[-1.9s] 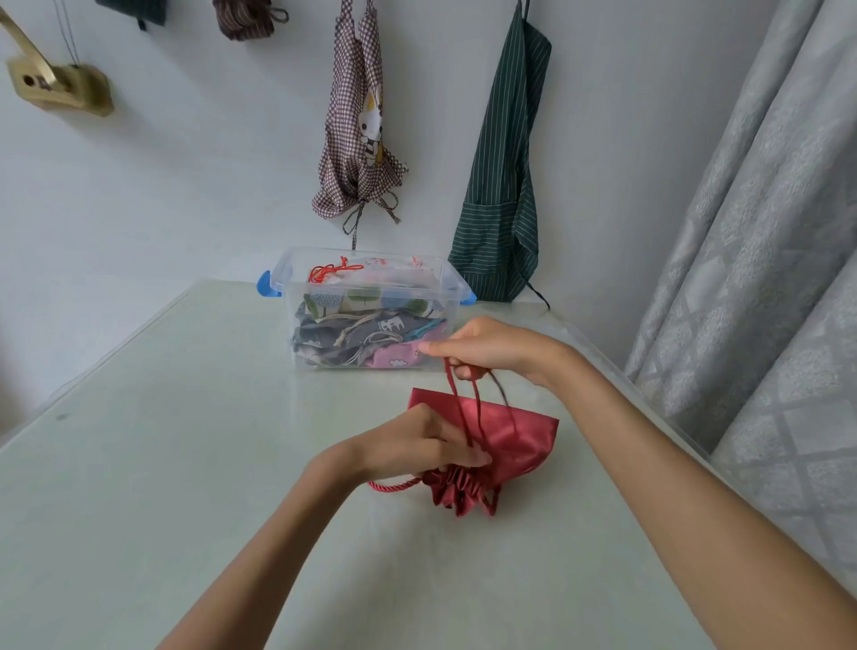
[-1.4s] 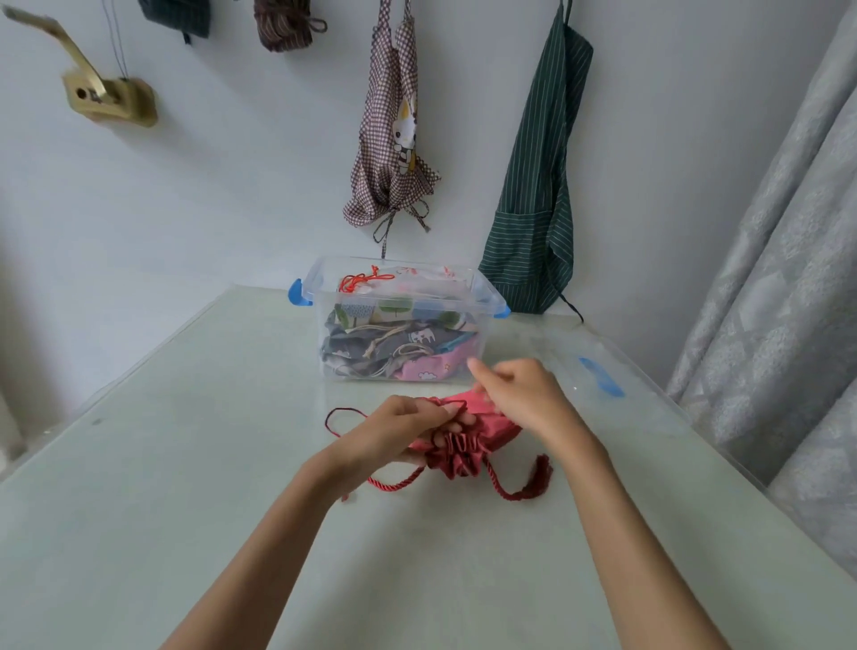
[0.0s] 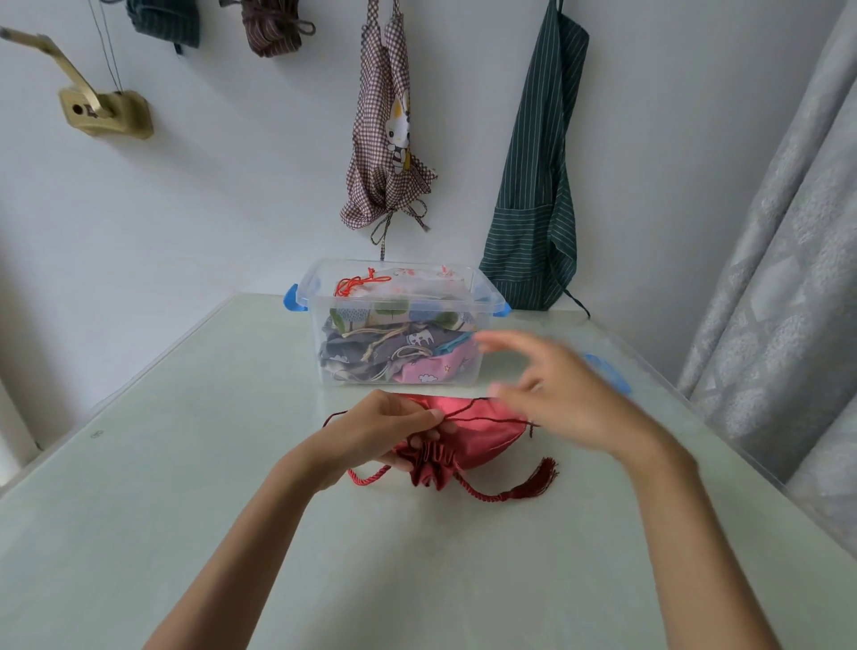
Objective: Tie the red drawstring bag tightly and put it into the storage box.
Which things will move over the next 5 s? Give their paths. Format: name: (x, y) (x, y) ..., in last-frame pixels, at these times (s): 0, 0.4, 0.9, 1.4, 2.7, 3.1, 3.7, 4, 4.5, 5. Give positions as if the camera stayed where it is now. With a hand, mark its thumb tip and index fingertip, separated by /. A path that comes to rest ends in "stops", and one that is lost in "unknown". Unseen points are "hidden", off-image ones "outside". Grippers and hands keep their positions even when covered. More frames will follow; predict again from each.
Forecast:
red satin drawstring bag: (462, 434) (456, 446) (439, 439) (433, 437) (443, 454) (446, 459) (433, 460) (431, 466) (436, 376) (435, 419)
left hand: (443, 408)/(458, 426) (443, 416)/(451, 431) (434, 424)/(442, 420) (431, 405)/(434, 394) (441, 413)/(450, 414) (438, 411)/(445, 411) (423, 404)/(429, 410) (420, 411)/(425, 410) (417, 348)/(422, 348) (411, 419)/(404, 434)
right hand: (488, 386)/(468, 334) (458, 420)/(457, 416) (445, 416)/(421, 408) (438, 403)/(431, 408) (460, 398)/(461, 407) (468, 406)/(508, 410) (533, 365)/(553, 363) (544, 398)/(536, 350) (454, 359)/(448, 340) (474, 428)/(480, 437)

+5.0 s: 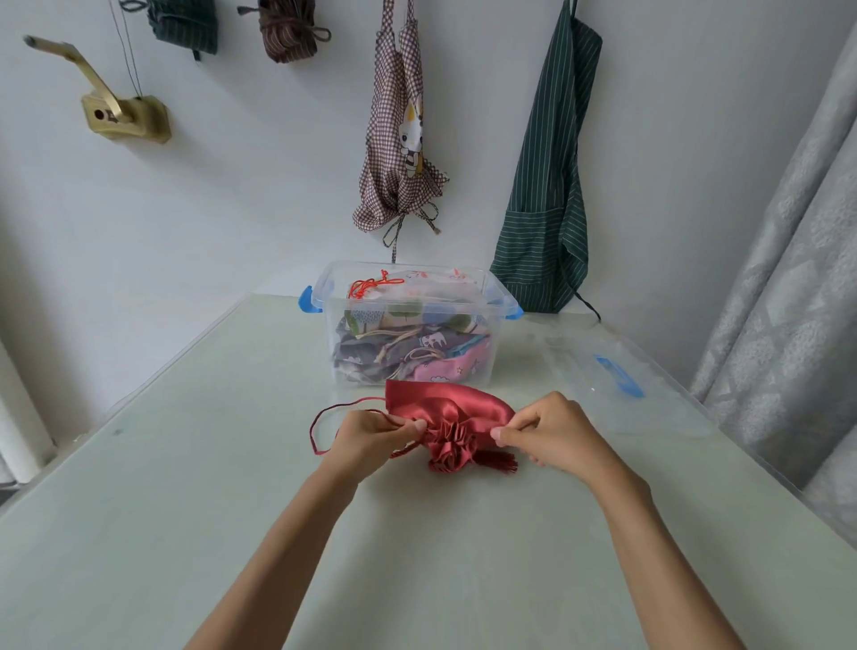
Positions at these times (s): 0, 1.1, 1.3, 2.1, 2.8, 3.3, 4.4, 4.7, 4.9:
red satin drawstring bag: (450, 421) (437, 445) (454, 411) (484, 461) (540, 494) (506, 457) (482, 434) (463, 441) (465, 436)
left hand: (426, 421)/(420, 436) (420, 408)/(413, 423) (423, 399)/(415, 414) (475, 439)/(444, 463) (498, 464)/(507, 501) (474, 424)/(487, 454) (444, 401)/(459, 419) (455, 408)/(446, 434) (453, 406)/(454, 421)
right hand: (489, 430)/(495, 440) (430, 442)/(433, 432) (425, 484)/(431, 479) (467, 442)/(494, 480) (499, 374)/(513, 364) (456, 394)/(464, 422) (586, 403)/(603, 398) (461, 446)/(459, 443) (466, 414)/(465, 413)

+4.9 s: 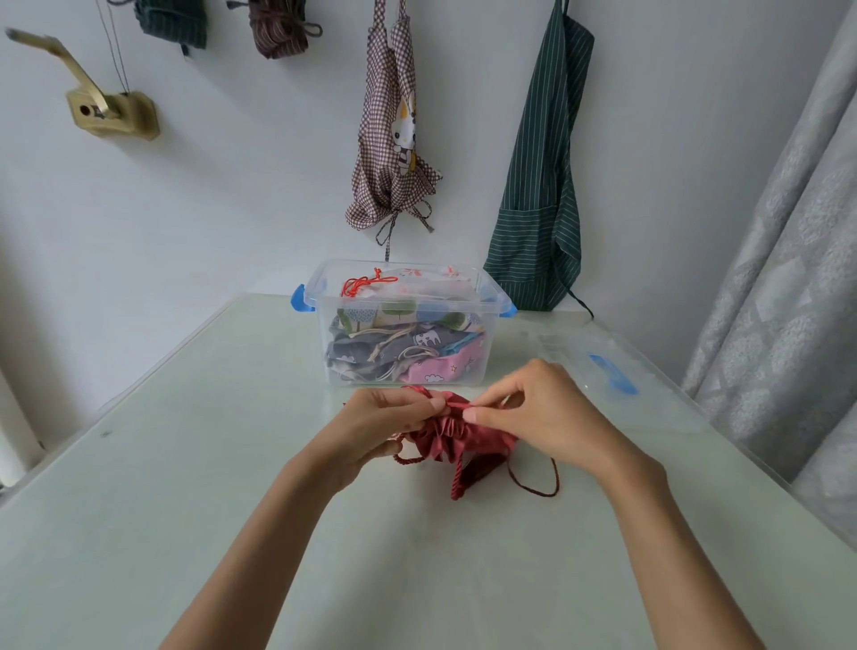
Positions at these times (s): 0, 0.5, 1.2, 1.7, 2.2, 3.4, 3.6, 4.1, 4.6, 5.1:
red satin drawstring bag: (458, 434) (461, 448) (489, 455) (476, 443) (465, 425) (477, 454) (452, 487) (477, 569) (486, 227) (425, 258)
left hand: (446, 404)/(447, 419) (451, 420)/(457, 408) (443, 379)/(443, 378) (441, 379)/(438, 375) (417, 374)/(408, 379) (419, 407)/(404, 425) (420, 443)/(391, 414) (450, 485)/(474, 437) (445, 203)/(465, 173) (390, 260)/(394, 251)
right hand: (459, 412)/(458, 411) (450, 422)/(428, 405) (445, 397)/(442, 397) (455, 371)/(446, 372) (464, 371)/(466, 382) (462, 397)/(469, 421) (454, 444)/(431, 441) (521, 323)/(459, 387) (502, 200)/(479, 207) (442, 254)/(432, 240)

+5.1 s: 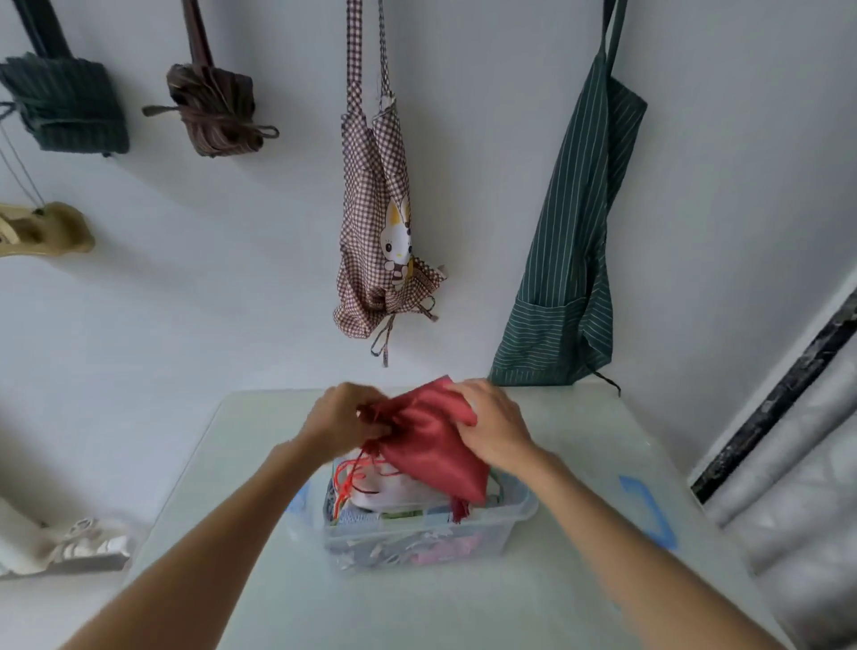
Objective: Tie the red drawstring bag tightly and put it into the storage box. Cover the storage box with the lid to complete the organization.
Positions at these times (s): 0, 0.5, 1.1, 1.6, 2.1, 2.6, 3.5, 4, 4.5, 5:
red satin drawstring bag: (431, 437) (418, 444) (420, 453) (436, 466) (424, 448) (412, 448) stops
clear plastic lid with blue handle: (645, 512) (645, 512) (645, 512) (645, 512) (645, 512) (645, 512) (699, 384) (432, 403) (412, 442) (414, 457)
left hand: (388, 428)/(392, 409) (404, 458)/(393, 414) (387, 467)/(381, 418) (447, 489)/(457, 423) (442, 400)/(436, 377) (591, 527)/(589, 526) (571, 377)/(537, 368) (339, 376)/(327, 387) (320, 420)/(309, 446) (310, 435)/(295, 463)
right hand: (452, 416)/(439, 390) (425, 454)/(422, 420) (440, 477)/(434, 429) (455, 473)/(447, 430) (476, 440)/(466, 412) (667, 598)/(655, 552) (820, 347)/(837, 336) (544, 352)/(536, 351) (498, 409)/(512, 421) (501, 418)/(512, 417)

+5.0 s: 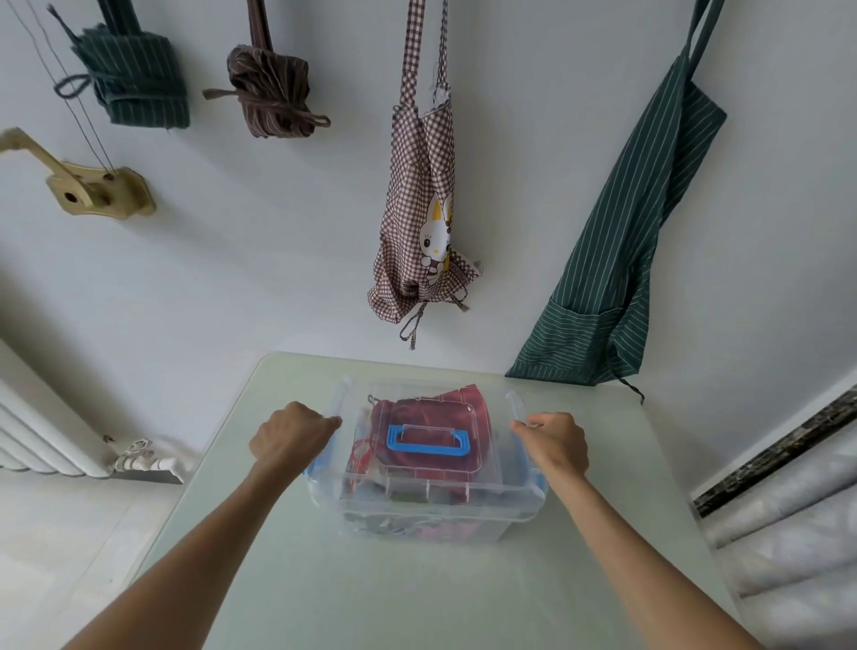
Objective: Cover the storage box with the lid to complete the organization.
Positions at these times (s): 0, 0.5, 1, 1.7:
left hand: (336, 415)/(321, 437) (340, 430)/(328, 442) (340, 425)/(307, 435) (331, 431)/(315, 443)
right hand: (516, 422)/(527, 421) (513, 429)/(526, 425) (511, 437)/(541, 459) (524, 446)/(532, 446)

